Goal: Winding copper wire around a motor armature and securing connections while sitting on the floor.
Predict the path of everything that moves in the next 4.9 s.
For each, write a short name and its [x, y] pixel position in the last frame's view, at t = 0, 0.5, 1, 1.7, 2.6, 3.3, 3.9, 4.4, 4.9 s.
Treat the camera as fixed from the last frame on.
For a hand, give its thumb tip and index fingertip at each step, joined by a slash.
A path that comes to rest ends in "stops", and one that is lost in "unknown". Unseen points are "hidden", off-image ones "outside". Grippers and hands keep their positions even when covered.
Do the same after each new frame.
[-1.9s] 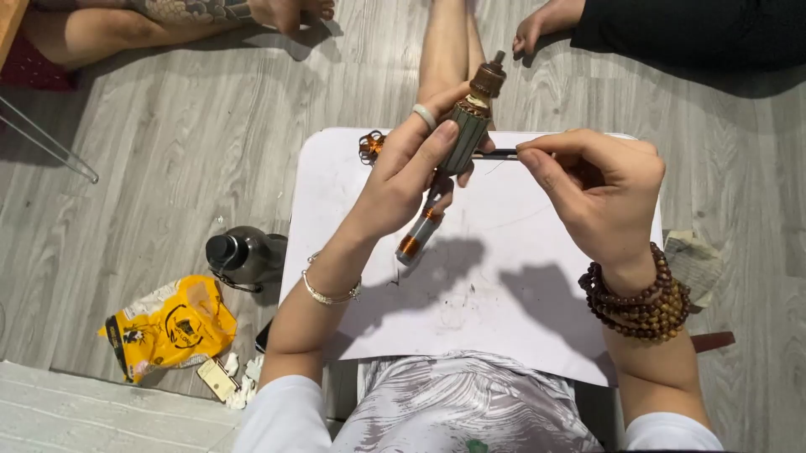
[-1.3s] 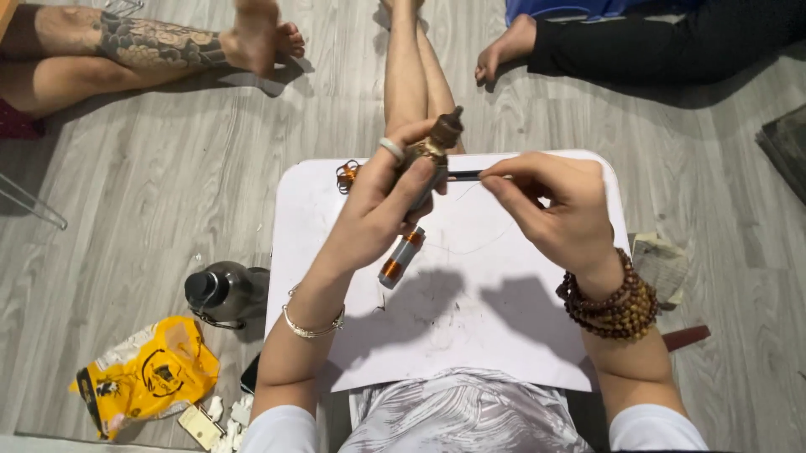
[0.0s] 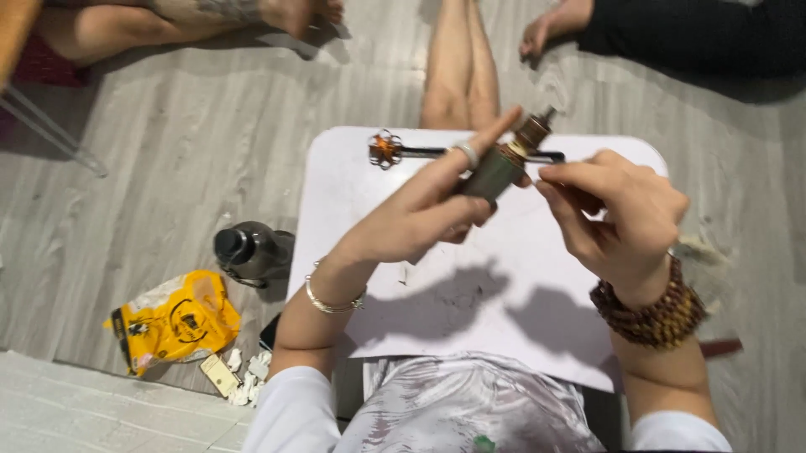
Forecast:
motor armature: [495, 175] [500, 173] [502, 155] [501, 147] [457, 156] [468, 145] [465, 166] [457, 197] [416, 166]
thin copper wire strand: [534, 182] [541, 180] [530, 185] [520, 176] [540, 235] [544, 224] [547, 213] [524, 177] [550, 224]
left hand: [480, 214]/[516, 112] [491, 198]/[522, 117] [495, 182]/[506, 112] [494, 177]/[484, 110] [463, 149]/[483, 139] [487, 150]/[507, 112] [510, 181]/[517, 144] [515, 193]/[507, 177] [468, 160]/[461, 134]
right hand: [537, 177]/[547, 171] [542, 180]/[561, 173] [538, 190]/[543, 195] [527, 168]/[532, 170] [548, 168]/[549, 161] [557, 162]/[562, 152] [558, 162]/[573, 159] [531, 173]/[543, 168] [560, 172]/[573, 164]

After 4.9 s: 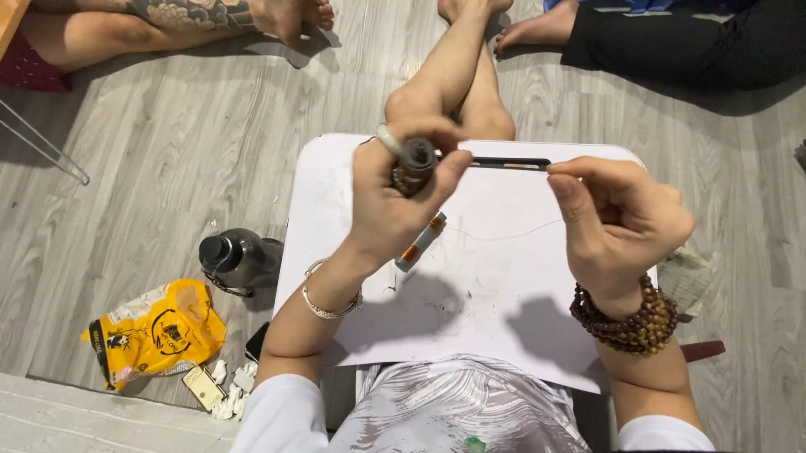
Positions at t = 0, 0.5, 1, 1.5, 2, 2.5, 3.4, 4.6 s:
motor armature: [413, 169] [444, 169] [467, 193] [457, 195] [454, 195] [456, 197] [457, 203] [461, 210]
thin copper wire strand: [542, 226] [544, 224] [538, 218] [522, 197] [533, 195] [532, 191] [519, 208] [518, 212]
left hand: [464, 164]/[458, 139] [470, 176]/[478, 131] [481, 189]/[499, 166] [486, 195]/[501, 171] [489, 204]/[499, 164] [494, 207]/[500, 167] [493, 211]/[499, 178] [493, 219]/[502, 189]
right hand: [552, 176]/[564, 168] [546, 179]/[561, 163] [555, 187]/[563, 175] [546, 185]/[555, 179] [554, 180]/[561, 185] [549, 176]/[556, 189] [518, 200]/[538, 196] [521, 212]/[538, 204]

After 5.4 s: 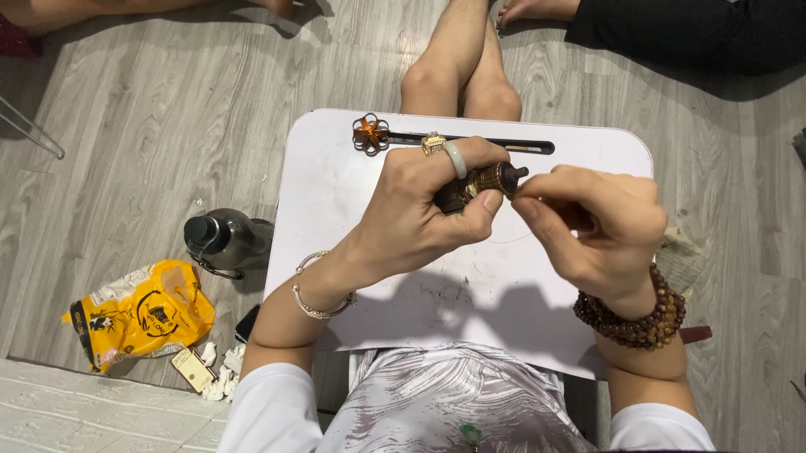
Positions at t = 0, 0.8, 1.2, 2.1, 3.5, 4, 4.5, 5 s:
motor armature: [461, 193] [455, 195] [446, 182] [477, 203] [461, 189] [460, 186] [462, 187] [449, 210]
thin copper wire strand: [511, 201] [541, 233] [537, 232] [508, 189] [506, 193] [506, 194] [501, 226] [495, 213]
left hand: [490, 202]/[505, 167] [489, 211]/[501, 201] [478, 194]/[492, 182] [508, 206]/[483, 193] [491, 197]/[501, 173] [493, 193]/[505, 180] [495, 196]/[503, 195] [481, 233]/[489, 228]
right hand: [517, 204]/[525, 199] [526, 182]/[527, 177] [521, 179]/[525, 175] [512, 177]/[511, 180] [512, 193]/[519, 187] [514, 192]/[521, 184] [512, 185]/[521, 181] [506, 209]/[510, 204]

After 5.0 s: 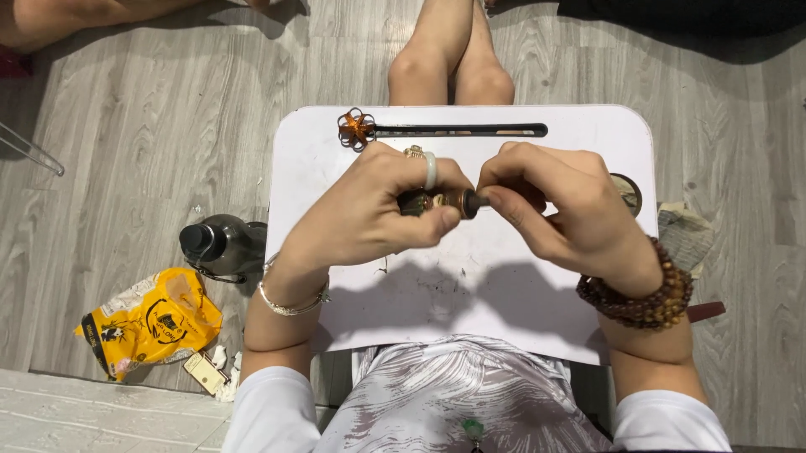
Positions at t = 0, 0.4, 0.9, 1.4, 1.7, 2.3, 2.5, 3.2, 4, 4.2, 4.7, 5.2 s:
motor armature: [422, 201] [443, 211] [458, 178] [456, 163] [450, 157] [448, 160] [448, 161] [464, 158] [455, 198] [420, 169] [424, 176] [428, 173]
thin copper wire strand: [475, 200] [472, 191] [474, 183] [477, 174] [475, 172] [475, 176] [477, 183] [484, 183] [525, 128] [504, 159] [471, 190] [477, 195]
left hand: [456, 223]/[465, 217] [462, 216]/[430, 205] [469, 178]/[440, 168] [471, 171]/[446, 136] [469, 166]/[450, 127] [470, 168]/[452, 125] [475, 167]/[454, 125] [466, 156]/[460, 125] [481, 197]/[476, 168] [454, 169]/[439, 133] [453, 177]/[444, 142] [455, 179]/[450, 143]
right hand: [485, 196]/[487, 191] [480, 186]/[484, 182] [481, 175]/[486, 170] [484, 180]/[487, 174] [481, 179]/[480, 174] [483, 182]/[481, 180] [483, 191]/[483, 184] [494, 195]/[494, 194] [541, 104]/[544, 102] [520, 149]/[507, 135] [479, 182]/[478, 165] [493, 199]/[493, 194]

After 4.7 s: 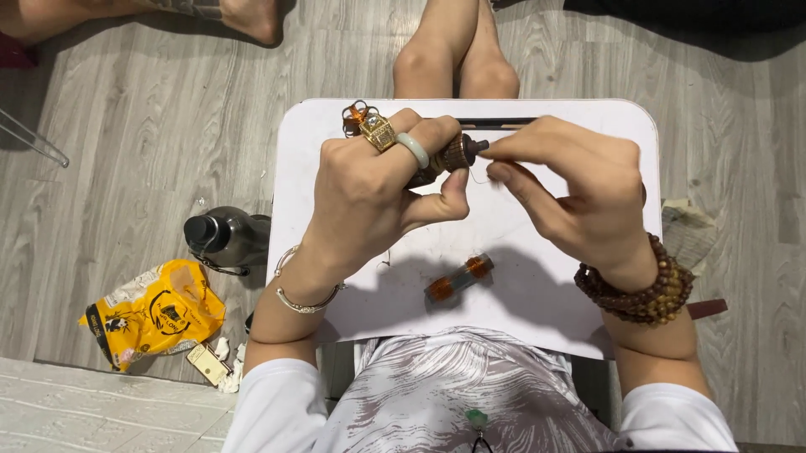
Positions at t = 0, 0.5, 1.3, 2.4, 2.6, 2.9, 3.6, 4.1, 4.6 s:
motor armature: [433, 165] [437, 162] [429, 151] [448, 185] [449, 187] [451, 188] stops
thin copper wire strand: [481, 180] [486, 186] [534, 209] [526, 184] [525, 183] [526, 186] [523, 189] [526, 191] [518, 184]
left hand: [462, 167]/[454, 131] [465, 169]/[461, 131] [464, 156]/[466, 126] [480, 204]/[505, 151] [486, 205]/[508, 152] [487, 203]/[509, 155] [488, 210]/[507, 160] [492, 205]/[508, 157] [487, 195]/[503, 163]
right hand: [489, 172]/[489, 154] [503, 190]/[503, 184] [540, 147]/[551, 144] [541, 185]/[553, 177] [538, 186]/[551, 177] [540, 183]/[553, 177] [538, 190]/[546, 181] [547, 192]/[550, 184] [534, 176]/[540, 165]

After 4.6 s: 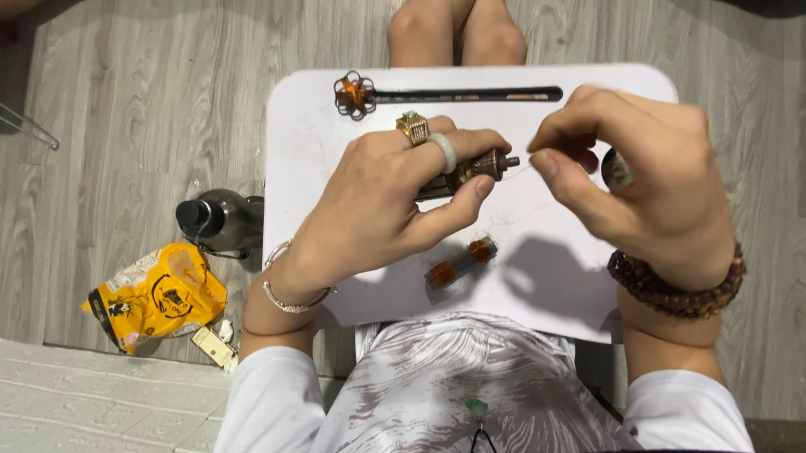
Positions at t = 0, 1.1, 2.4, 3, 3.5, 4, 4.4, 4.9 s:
motor armature: [450, 180] [442, 178] [465, 175] [464, 177] [459, 180] [455, 181] [447, 171] [435, 167]
thin copper wire strand: [520, 170] [503, 173] [515, 181] [511, 178] [509, 175] [507, 176] [502, 164] [495, 166]
left hand: [484, 187]/[502, 150] [475, 186]/[495, 134] [480, 183]/[497, 123] [489, 181]/[498, 124] [483, 180]/[485, 141] [482, 181]/[483, 145] [480, 177]/[480, 142] [472, 173]/[477, 130]
right hand: [538, 161]/[545, 148] [507, 179]/[516, 167] [525, 185]/[532, 177] [522, 183]/[532, 174] [517, 185]/[530, 174] [513, 184]/[527, 172] [506, 171]/[520, 166] [505, 174]/[512, 163]

